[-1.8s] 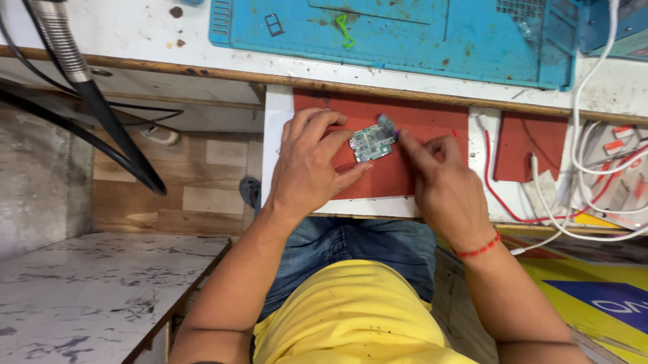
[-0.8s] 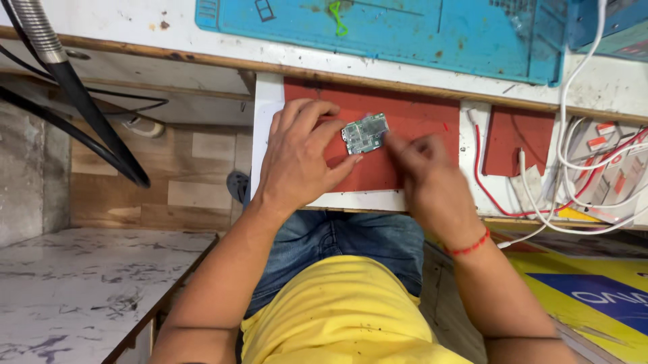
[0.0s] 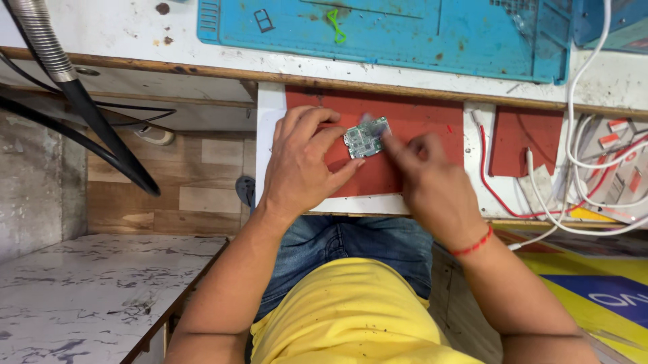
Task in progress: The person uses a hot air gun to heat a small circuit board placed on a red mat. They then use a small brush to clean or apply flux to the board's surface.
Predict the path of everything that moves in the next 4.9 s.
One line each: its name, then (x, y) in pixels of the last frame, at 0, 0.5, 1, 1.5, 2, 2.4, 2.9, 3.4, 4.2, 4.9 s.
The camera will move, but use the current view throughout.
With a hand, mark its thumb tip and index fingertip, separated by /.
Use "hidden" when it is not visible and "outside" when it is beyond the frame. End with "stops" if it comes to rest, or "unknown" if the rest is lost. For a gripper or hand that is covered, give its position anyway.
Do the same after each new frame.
small cleaning brush: (379, 129) (382, 135) (368, 146) (360, 142) (364, 141) (375, 128) (355, 126) (380, 129) (371, 140) (374, 146)
small green circuit board: (367, 139) (368, 137) (369, 130) (366, 136) (375, 125) (374, 131) (370, 133) (364, 142) (372, 135) (372, 134)
left hand: (358, 163)/(345, 132) (358, 162)/(344, 131) (357, 158)/(343, 128) (353, 161)/(339, 129) (361, 154)/(350, 122) (362, 157)/(351, 117) (359, 161)/(348, 116) (359, 165)/(340, 131) (364, 162)/(345, 131) (361, 162)/(345, 133)
right hand: (408, 170)/(383, 135) (415, 175)/(393, 137) (418, 180)/(388, 144) (405, 168)/(375, 136) (408, 172)/(383, 142) (409, 164)/(384, 129) (398, 172)/(368, 136) (408, 176)/(384, 139) (413, 169)/(385, 133) (419, 183)/(392, 147)

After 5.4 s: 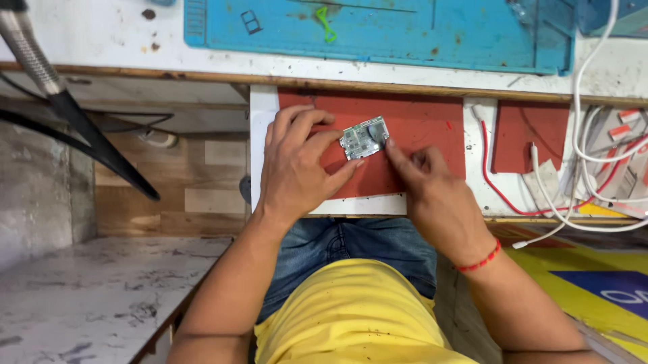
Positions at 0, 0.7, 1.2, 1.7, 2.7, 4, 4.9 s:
small cleaning brush: (381, 135) (367, 140) (356, 145) (359, 146) (368, 135) (366, 146) (376, 128)
right hand: (412, 161)/(384, 120) (409, 178)/(382, 143) (404, 173)/(372, 139) (406, 175)/(377, 138) (412, 170)/(385, 132) (406, 175)/(382, 142) (412, 169)/(383, 131)

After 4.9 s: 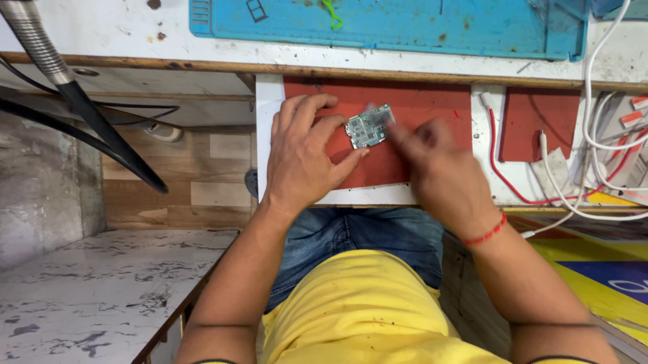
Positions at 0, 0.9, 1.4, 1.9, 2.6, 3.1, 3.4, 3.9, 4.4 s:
small cleaning brush: (383, 119) (363, 140) (365, 139) (364, 138) (376, 116) (365, 139) (359, 139) (365, 141) (370, 139)
right hand: (419, 161)/(390, 123) (404, 168)/(378, 137) (407, 169)/(381, 135) (410, 164)/(380, 131) (413, 158)/(385, 123) (415, 170)/(386, 133) (405, 164)/(377, 132) (413, 165)/(382, 132) (412, 173)/(382, 138)

